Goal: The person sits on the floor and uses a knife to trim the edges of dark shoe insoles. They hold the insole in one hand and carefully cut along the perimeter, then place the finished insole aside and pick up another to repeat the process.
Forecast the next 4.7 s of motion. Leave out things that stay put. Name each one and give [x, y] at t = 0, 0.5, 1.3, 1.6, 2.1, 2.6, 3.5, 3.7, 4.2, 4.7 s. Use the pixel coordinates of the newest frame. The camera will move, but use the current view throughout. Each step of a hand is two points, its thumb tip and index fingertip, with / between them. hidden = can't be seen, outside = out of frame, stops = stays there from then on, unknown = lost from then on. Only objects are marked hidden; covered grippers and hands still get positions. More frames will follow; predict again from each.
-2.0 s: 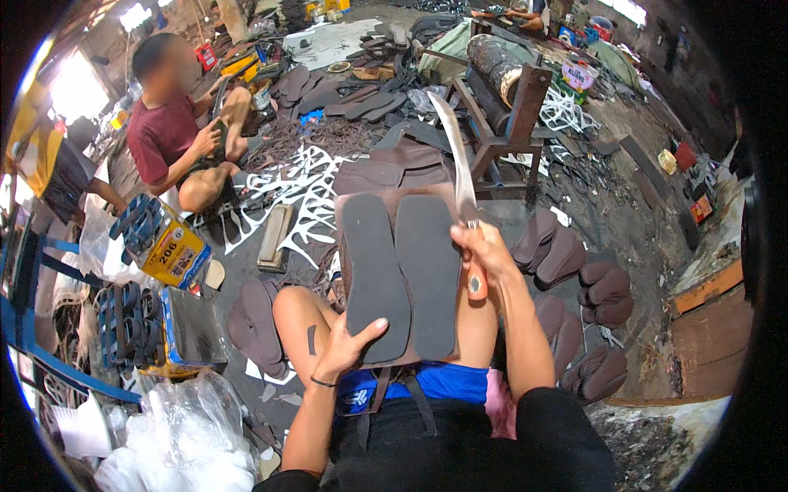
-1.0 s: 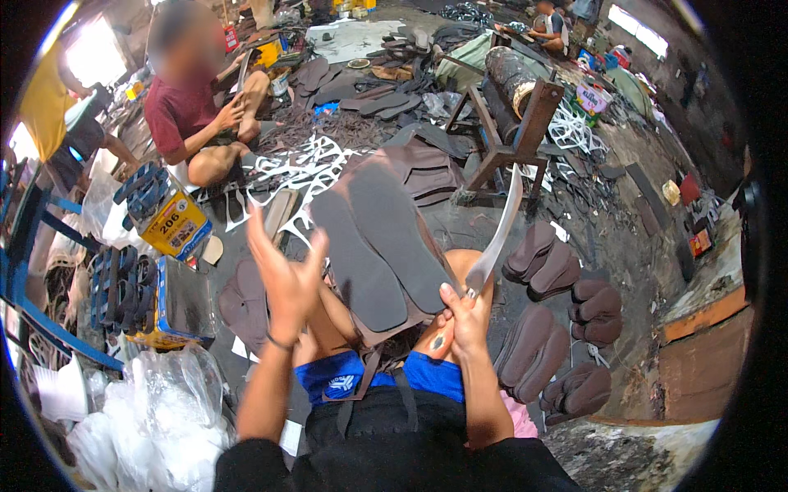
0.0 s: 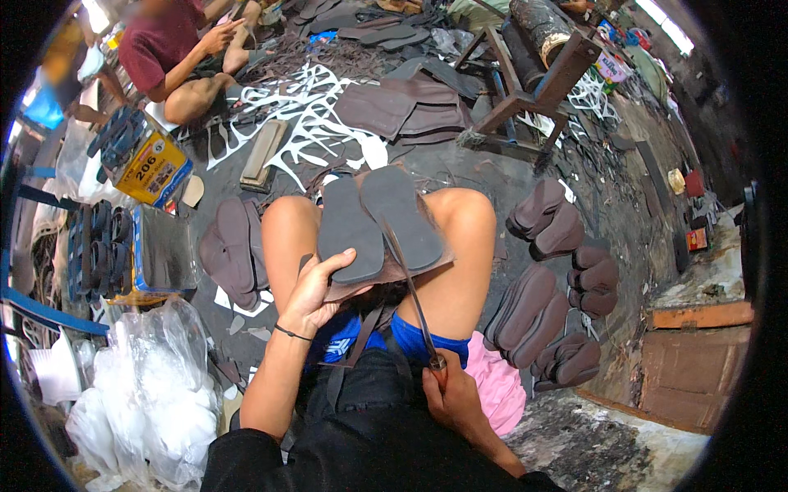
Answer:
long curved knife with orange handle: [417, 307] [415, 304] [393, 271] [388, 240] [379, 181] [369, 120] [399, 263] [394, 298] [399, 297] [371, 276]
dark grey insole with brown backing: [348, 231] [349, 231] [352, 231] [348, 232] [344, 233] [331, 252] [319, 218] [326, 229] [338, 223] [338, 245]
dark grey insole with brown backing: [403, 219] [402, 220] [405, 225] [403, 226] [404, 225] [405, 196] hidden hidden hidden hidden
left hand: [352, 250]/[358, 248] [355, 257]/[353, 248] [355, 267]/[350, 248] [351, 267]/[348, 250] [343, 270]/[343, 254] [320, 330]/[311, 284] [325, 234]/[342, 237] [333, 237]/[352, 241] [345, 226]/[366, 230] [339, 262]/[352, 264]
right hand: [426, 374]/[436, 352] [425, 358]/[433, 343] [388, 302]/[397, 297] [369, 279]/[374, 259] [348, 228]/[356, 210] [390, 165]/[348, 169] [430, 327]/[432, 304] [435, 357]/[443, 337] [440, 355]/[450, 339] [406, 330]/[409, 312]

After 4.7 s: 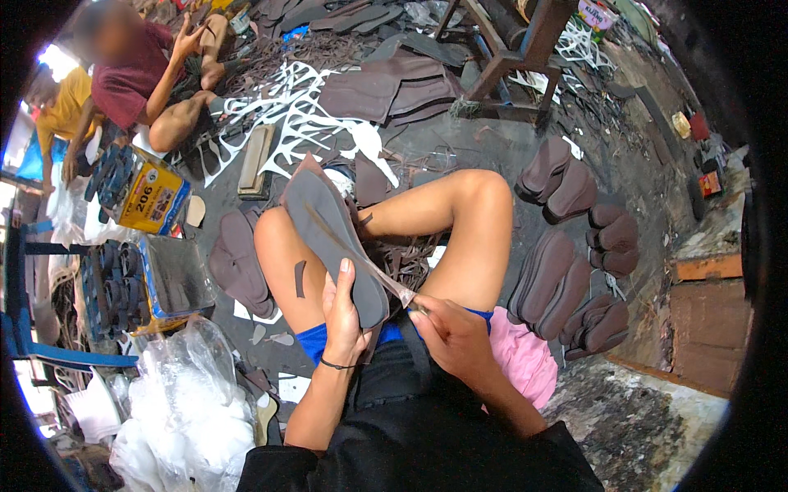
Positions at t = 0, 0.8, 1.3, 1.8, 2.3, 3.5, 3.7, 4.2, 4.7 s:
long curved knife with orange handle: [373, 271] [363, 234] [355, 317] [336, 264] [378, 344] [438, 290] [483, 189] [447, 190] [412, 272]
dark grey insole with brown backing: [335, 244] [328, 264] [301, 328] [319, 342] [310, 375] [311, 320] [271, 133] [392, 176] [314, 220]
left hand: [339, 261]/[353, 260] [336, 299]/[353, 287] [252, 272]/[262, 259] [281, 291]/[279, 265] [307, 344]/[297, 307] [273, 302]/[280, 276] [221, 226]/[224, 208] [369, 282]/[352, 254] [323, 228]/[342, 216]
right hand: [417, 321]/[419, 301] [391, 267]/[386, 253] [416, 359]/[415, 336] [406, 315]/[402, 291] [455, 371]/[450, 349] [448, 295]/[437, 275] [449, 278]/[446, 252] [433, 252]/[434, 218] [464, 337]/[468, 316]

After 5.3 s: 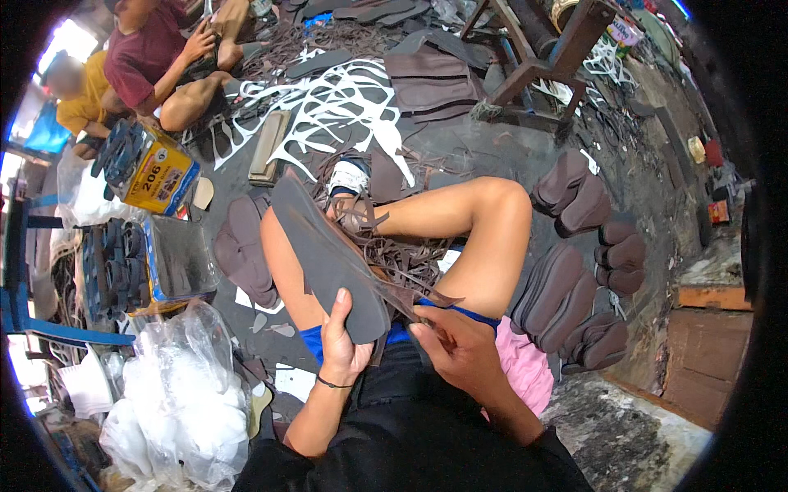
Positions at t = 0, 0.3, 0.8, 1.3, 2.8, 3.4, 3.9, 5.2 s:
long curved knife with orange handle: [384, 293] [397, 310] [379, 292] [362, 259] [457, 206] [418, 306] [365, 318] [352, 301]
dark grey insole with brown backing: [327, 258] [334, 263] [337, 272] [334, 275] [352, 314] [285, 317] [303, 348] [359, 370]
left hand: [337, 289]/[352, 277] [338, 290]/[357, 279] [337, 303]/[357, 296] [334, 306]/[359, 301] [340, 269]/[323, 250] [235, 246]/[243, 228] [259, 274]/[276, 261] [382, 341]/[381, 320]
right hand: [422, 333]/[426, 315] [435, 348]/[440, 329] [428, 334]/[430, 316] [401, 298]/[406, 280] [379, 303]/[384, 313] [420, 331]/[422, 301] [421, 351]/[423, 323] [448, 334]/[440, 298]

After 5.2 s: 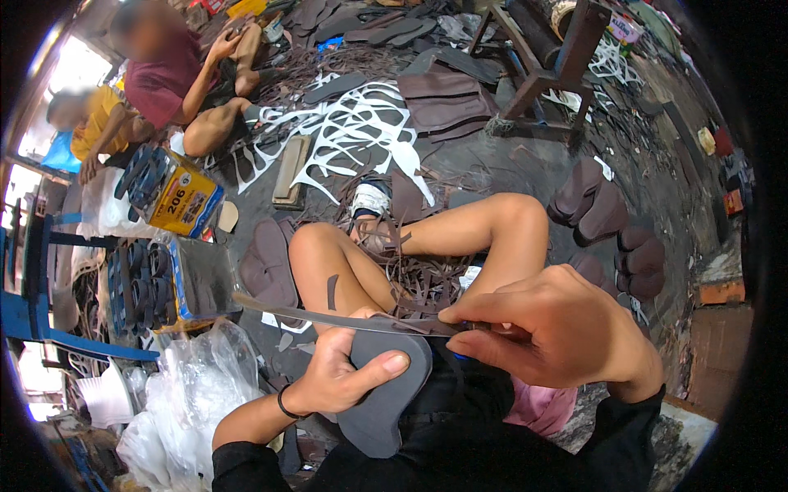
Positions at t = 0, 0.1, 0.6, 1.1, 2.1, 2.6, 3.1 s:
long curved knife with orange handle: [376, 323] [366, 323] [418, 241] [440, 297] [421, 334] [326, 323] [422, 321]
dark grey insole with brown backing: [383, 387] [386, 388] [382, 301] [369, 251] [369, 293] [360, 257] [384, 269]
left hand: [404, 360]/[403, 340] [411, 360]/[411, 340] [407, 357]/[410, 329] [376, 248]/[394, 234] [385, 319]/[398, 315] [369, 290]/[396, 267] [383, 299]/[394, 293]
right hand: [465, 351]/[457, 317] [460, 346]/[447, 305] [465, 306]/[448, 272] [476, 355]/[491, 332] [455, 376]/[463, 356] [390, 351]/[395, 319] [417, 323]/[418, 314]

